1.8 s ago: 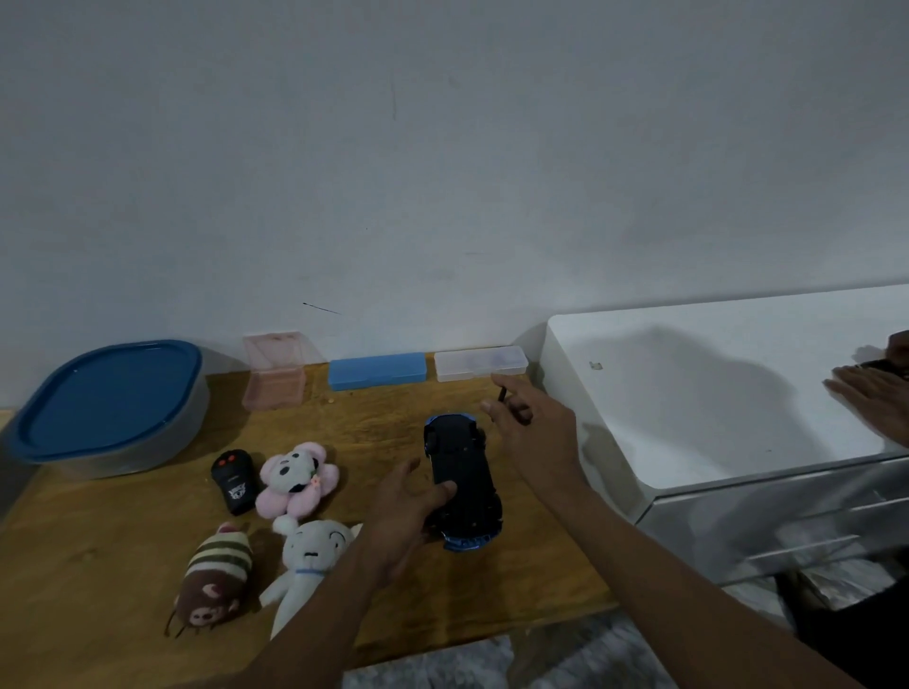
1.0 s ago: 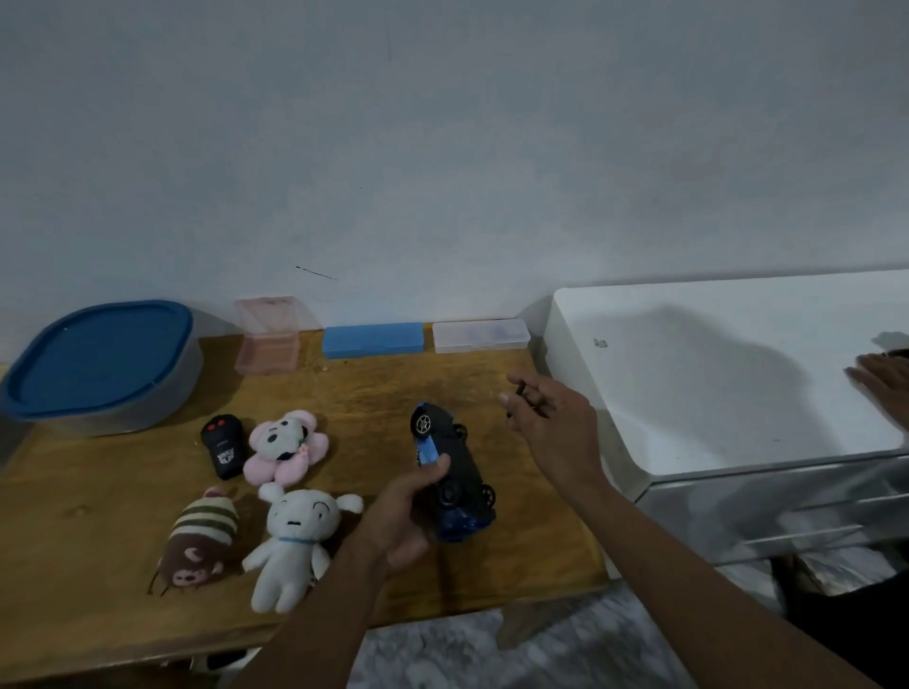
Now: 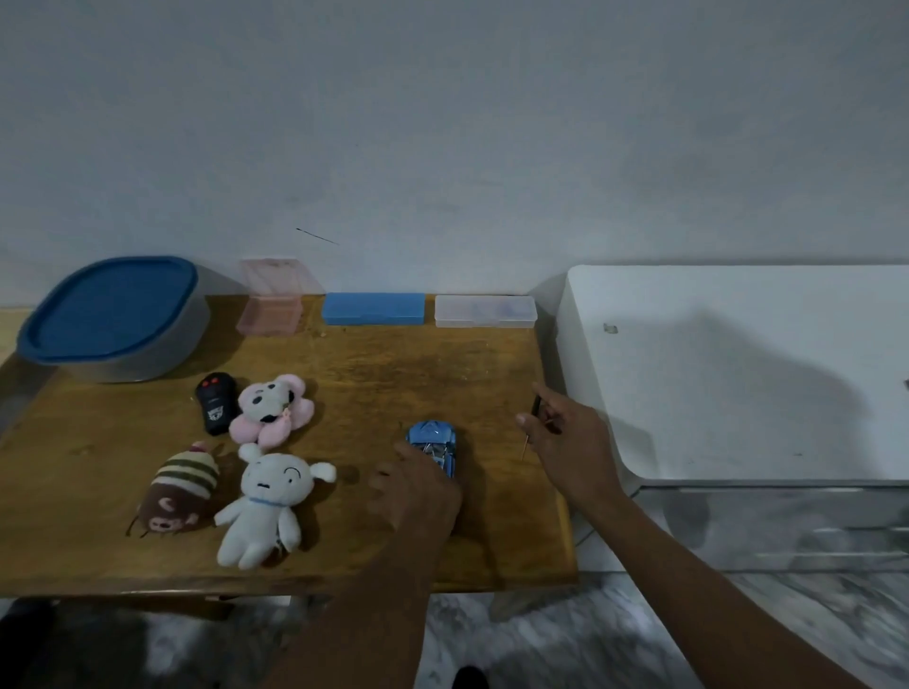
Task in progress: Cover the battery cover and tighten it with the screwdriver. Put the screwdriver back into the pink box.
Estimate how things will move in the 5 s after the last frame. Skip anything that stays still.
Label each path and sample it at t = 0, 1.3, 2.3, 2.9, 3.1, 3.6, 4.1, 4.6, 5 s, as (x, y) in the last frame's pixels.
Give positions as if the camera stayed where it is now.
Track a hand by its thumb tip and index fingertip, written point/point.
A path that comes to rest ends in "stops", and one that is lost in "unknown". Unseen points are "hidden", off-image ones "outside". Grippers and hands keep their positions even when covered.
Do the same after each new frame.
small black screwdriver: (534, 413) (287, 308) (254, 316) stops
left hand: (461, 480)/(397, 451) (232, 324)/(231, 301) (241, 362)/(246, 327) (249, 334)/(247, 318) (252, 333)/(247, 316) (249, 329)/(249, 317) (241, 320)/(246, 308) (241, 321)/(246, 321) (228, 325)/(230, 311)
right hand: (517, 412)/(532, 377) (291, 309)/(287, 311) (247, 309)/(252, 310) (267, 305)/(266, 309) (283, 293)/(294, 281) (277, 318)/(271, 306) (274, 324)/(276, 317) (280, 319)/(284, 319) (275, 317)/(282, 303)

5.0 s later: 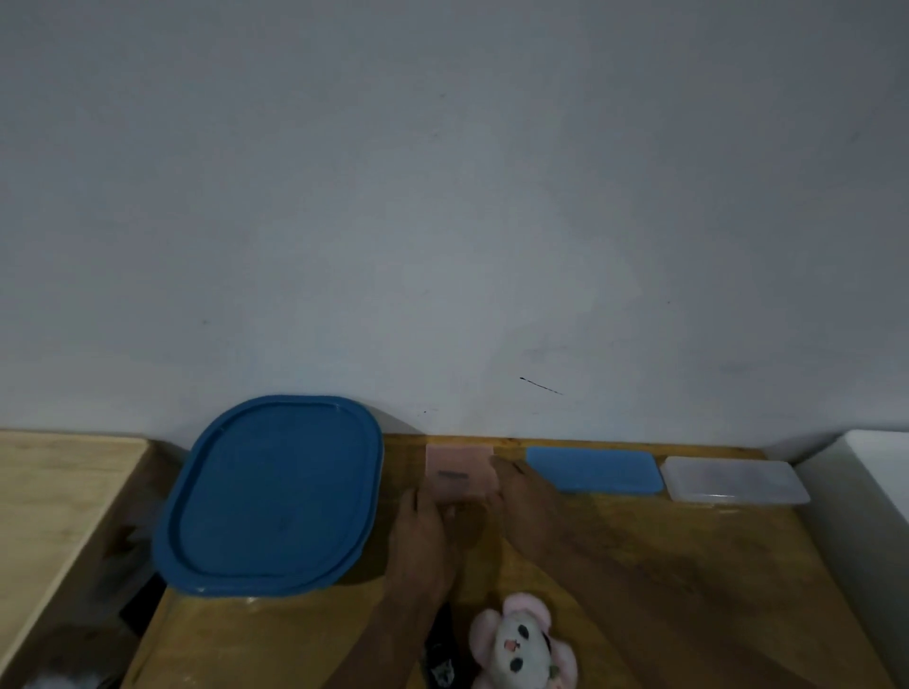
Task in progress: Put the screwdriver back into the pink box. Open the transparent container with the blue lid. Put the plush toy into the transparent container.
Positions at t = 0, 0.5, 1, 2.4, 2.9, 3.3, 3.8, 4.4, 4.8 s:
blue container lid: (270, 494) (270, 494) (291, 483) (226, 648) outside outside outside outside outside
left hand: (444, 503)/(435, 474) (329, 501)/(305, 458) (244, 504)/(201, 486) (81, 660)/(69, 644) outside outside outside outside/(468, 669) outside/(465, 611)
right hand: (492, 483)/(489, 455) (421, 497)/(431, 473) (360, 482)/(372, 490) (342, 654)/(361, 627) outside outside outside outside/(542, 654) outside/(525, 618)

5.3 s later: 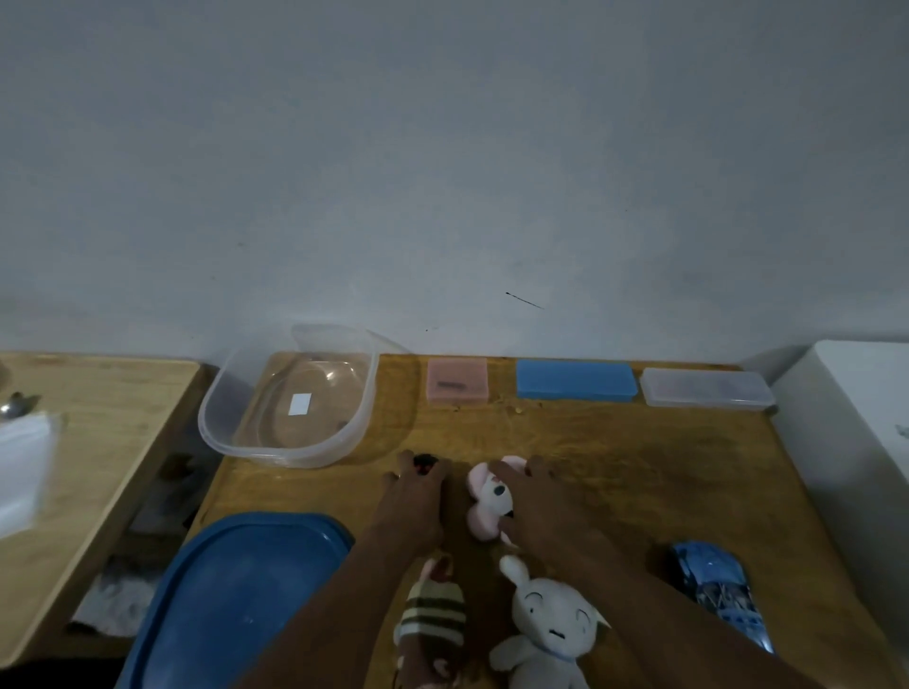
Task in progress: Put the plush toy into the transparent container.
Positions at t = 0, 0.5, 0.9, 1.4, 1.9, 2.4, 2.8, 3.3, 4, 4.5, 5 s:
black remote control: (425, 476) (386, 426) (259, 369) (273, 366) (297, 376) (290, 374) stops
pink flower plush toy: (498, 499) (481, 451) (347, 385) (317, 375) (337, 384) (323, 379) (338, 374) stops
brown striped plush toy: (432, 625) (432, 625) (432, 625) (432, 625) (432, 625) (432, 625) (432, 625) (432, 625) (432, 626) (416, 623) (259, 433)
white dog plush toy: (548, 639) (548, 639) (548, 639) (548, 639) (548, 639) (548, 639) (548, 639) (548, 639) (534, 644) (529, 652) (384, 451)
left hand: (444, 520)/(448, 458) (411, 480)/(409, 406) (261, 426)/(275, 350) (278, 409)/(286, 349) (308, 400)/(307, 355) (288, 389)/(289, 340) (272, 372)/(274, 334) (384, 523)/(385, 467) (447, 677)/(452, 588) (433, 678)/(439, 588) (276, 478)/(268, 399)
right hand: (494, 519)/(489, 462) (477, 476)/(479, 421) (346, 397)/(343, 352) (309, 387)/(307, 335) (330, 394)/(337, 349) (316, 383)/(323, 343) (320, 378)/(333, 355) (443, 506)/(463, 454) (499, 669)/(546, 587) (513, 664)/(532, 593) (367, 443)/(378, 394)

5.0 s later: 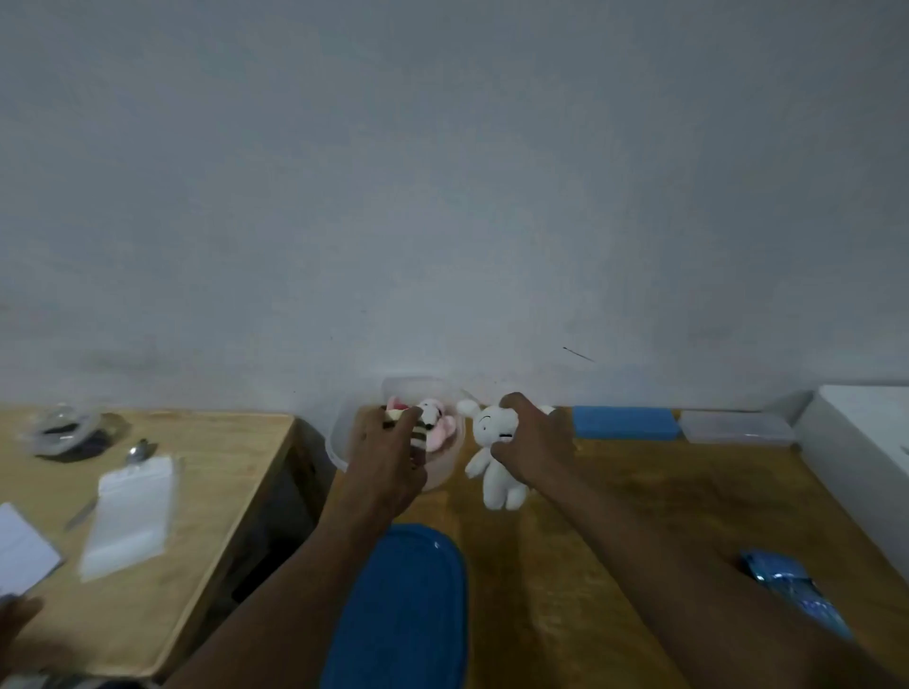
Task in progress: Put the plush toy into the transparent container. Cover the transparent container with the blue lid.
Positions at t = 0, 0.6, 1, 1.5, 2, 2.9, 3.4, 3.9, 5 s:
blue container lid: (398, 614) (398, 614) (398, 614) (398, 614) (398, 614) (398, 614) (392, 625) (390, 527) (413, 432)
brown striped plush toy: (406, 436) (368, 405) (376, 436) (378, 441) (375, 434) (363, 441) (363, 441) hidden hidden
white dog plush toy: (500, 452) (405, 405) (410, 435) (415, 446) (410, 439) (407, 439) (407, 439) (407, 439) hidden
left hand: (423, 469)/(415, 409) (381, 420)/(372, 377) (381, 448)/(380, 410) (378, 439)/(384, 413) (373, 435)/(376, 410) (326, 608)/(325, 570) outside/(297, 599) (295, 587)/(282, 493) (353, 440)/(348, 405)
right hand: (493, 440)/(497, 405) (411, 395)/(409, 367) (408, 426)/(415, 399) (415, 435)/(414, 415) (410, 434)/(414, 399) (406, 606)/(425, 585) (430, 644)/(455, 605) (438, 555)/(443, 541) (460, 417)/(450, 415)

